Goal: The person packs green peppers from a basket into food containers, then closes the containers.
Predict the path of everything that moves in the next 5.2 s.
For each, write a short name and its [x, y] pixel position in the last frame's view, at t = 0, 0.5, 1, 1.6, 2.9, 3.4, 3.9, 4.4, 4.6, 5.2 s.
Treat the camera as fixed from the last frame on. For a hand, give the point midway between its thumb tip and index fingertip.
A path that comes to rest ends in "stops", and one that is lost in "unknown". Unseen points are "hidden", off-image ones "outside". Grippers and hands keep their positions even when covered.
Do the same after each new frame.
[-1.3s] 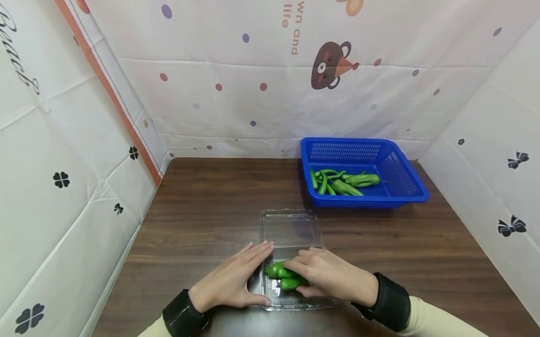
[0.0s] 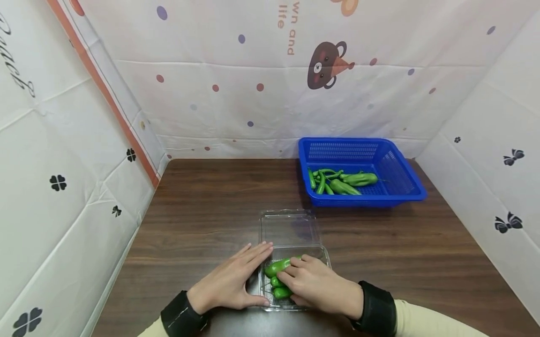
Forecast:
right hand: [286, 288] [287, 287] [286, 289] [289, 288] [293, 291] [296, 264] [311, 220] [331, 192] [338, 184] [351, 173]

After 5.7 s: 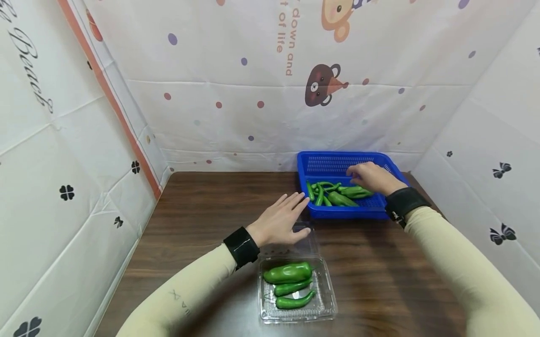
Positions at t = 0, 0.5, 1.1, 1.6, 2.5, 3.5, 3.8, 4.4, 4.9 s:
large tapered light green pepper: [355, 192] [355, 192] [355, 192] [355, 192] [349, 190] [343, 189] [341, 188] [343, 188] [343, 184]
right hand: [352, 181] [357, 182] [363, 185] [364, 188] [362, 189] [359, 191] [359, 191] [359, 190] [360, 186]

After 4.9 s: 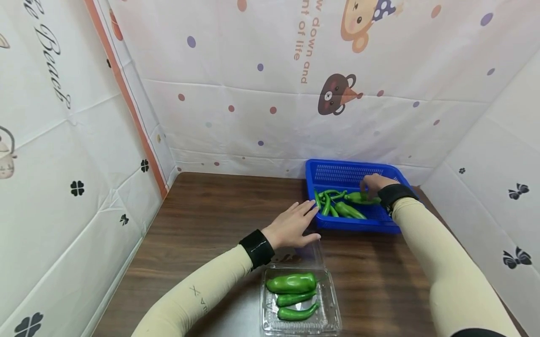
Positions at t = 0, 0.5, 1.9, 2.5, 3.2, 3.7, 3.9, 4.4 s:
large tapered light green pepper: [361, 198] [361, 194] [352, 195] [348, 198] [346, 202] [344, 205] [344, 206] [341, 211]
right hand: [368, 197] [368, 194] [359, 198] [356, 199] [354, 205] [352, 209] [351, 210] [348, 216]

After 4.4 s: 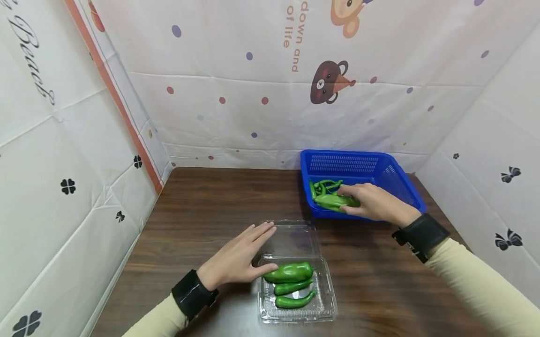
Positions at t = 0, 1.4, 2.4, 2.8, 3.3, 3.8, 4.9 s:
large tapered light green pepper: [335, 201] [325, 221] [316, 237] [313, 242] [311, 246] [306, 253] [290, 285]
left hand: [278, 249] [275, 271] [272, 284] stops
right hand: [342, 206] [330, 225] [321, 241] [318, 245] [317, 250] [312, 259] [295, 290]

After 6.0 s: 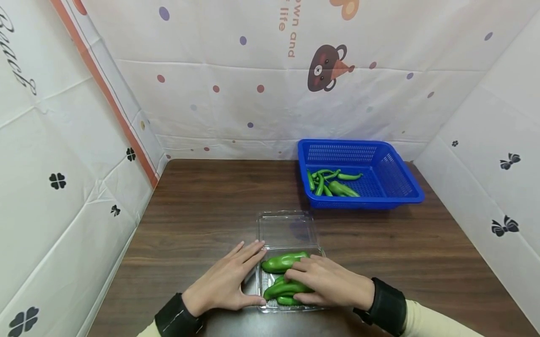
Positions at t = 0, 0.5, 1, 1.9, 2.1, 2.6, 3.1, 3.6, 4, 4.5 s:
right hand: [291, 296] [290, 292] [292, 291] [292, 291] [291, 292] [290, 292] [291, 285] [296, 272] [305, 246] [318, 214]

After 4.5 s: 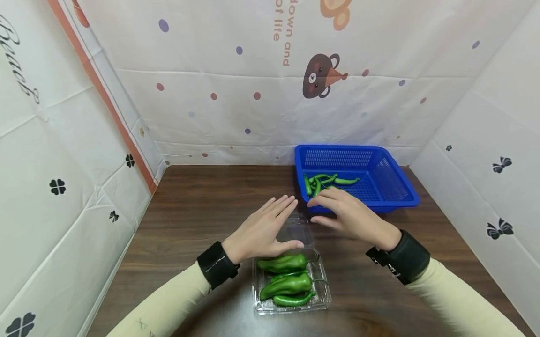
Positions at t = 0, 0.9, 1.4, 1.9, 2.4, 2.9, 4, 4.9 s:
left hand: [301, 225] [308, 209] [309, 207] [311, 205] [310, 203] [313, 201] [312, 194] [311, 194]
right hand: [313, 217] [334, 178] [338, 173] [343, 173] [344, 173] [342, 177] [343, 184] [345, 184]

